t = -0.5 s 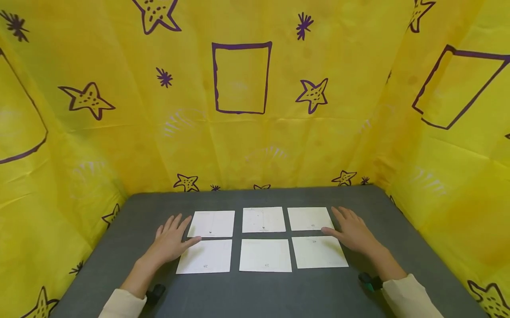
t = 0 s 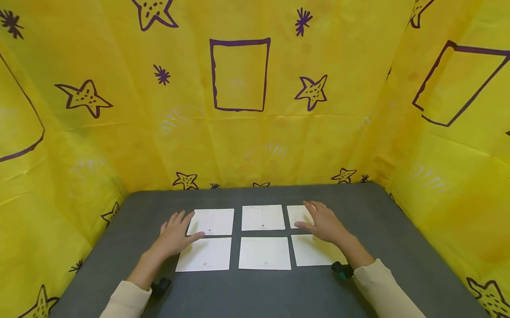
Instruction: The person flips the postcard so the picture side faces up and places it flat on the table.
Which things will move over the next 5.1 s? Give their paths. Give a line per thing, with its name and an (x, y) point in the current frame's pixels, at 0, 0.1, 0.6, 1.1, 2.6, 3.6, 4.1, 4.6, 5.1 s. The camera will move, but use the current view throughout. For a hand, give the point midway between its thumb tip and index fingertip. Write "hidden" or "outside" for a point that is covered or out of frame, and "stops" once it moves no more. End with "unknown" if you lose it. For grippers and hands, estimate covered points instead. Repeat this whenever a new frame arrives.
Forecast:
left hand: (194, 224) (194, 224) (197, 223) (197, 222) (196, 227) (188, 226) (183, 228) (187, 225) (190, 220)
right hand: (299, 214) (294, 213) (269, 206) (247, 211) (222, 230) (229, 226) (231, 223) (231, 221) (234, 216)

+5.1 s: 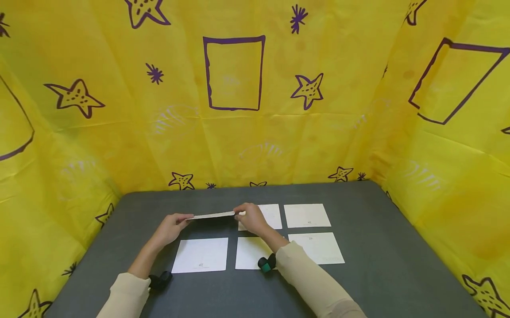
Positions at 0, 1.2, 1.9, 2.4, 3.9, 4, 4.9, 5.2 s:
left hand: (186, 221) (182, 213) (182, 210) (181, 209) (184, 215) (185, 216) (184, 220) (184, 221)

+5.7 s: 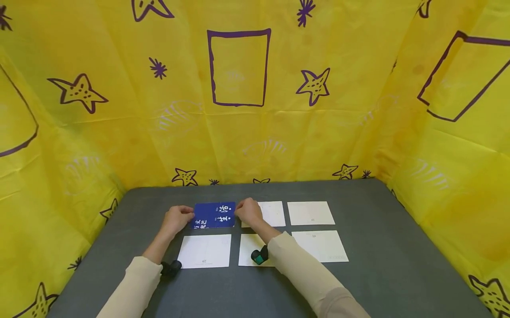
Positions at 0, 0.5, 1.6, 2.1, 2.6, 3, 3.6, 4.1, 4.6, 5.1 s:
left hand: (188, 215) (207, 206) (238, 212) (241, 215) (242, 216) (242, 216) (240, 217) stops
right hand: (232, 215) (234, 208) (268, 204) (276, 209) (275, 215) (278, 218) (279, 218) (280, 214) stops

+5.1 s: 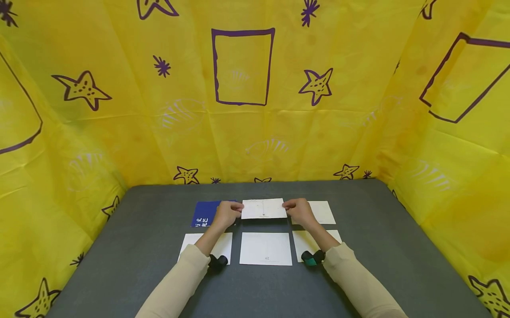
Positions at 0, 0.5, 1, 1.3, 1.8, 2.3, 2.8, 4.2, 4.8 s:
left hand: (239, 213) (239, 208) stops

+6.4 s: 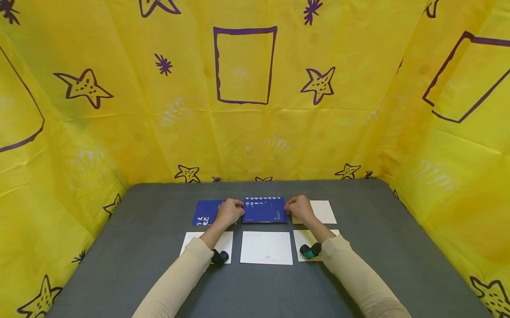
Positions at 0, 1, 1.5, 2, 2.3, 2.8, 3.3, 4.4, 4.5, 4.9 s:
left hand: (241, 209) (246, 208) (259, 206) (280, 211) (284, 215) (291, 219) (293, 222) (291, 217) stops
right hand: (283, 210) (289, 207) (300, 208) (311, 207) (319, 210) (328, 217) (326, 218) (331, 213) stops

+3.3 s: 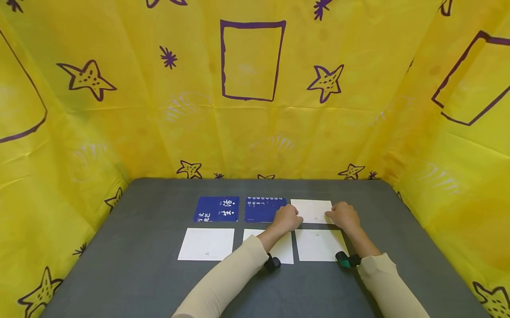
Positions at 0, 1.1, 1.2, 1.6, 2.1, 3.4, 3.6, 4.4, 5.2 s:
left hand: (296, 222) (293, 216) (293, 216) (293, 214) (293, 212) (293, 204) stops
right hand: (329, 218) (334, 213) (335, 214) (336, 216) (334, 214) (336, 204) stops

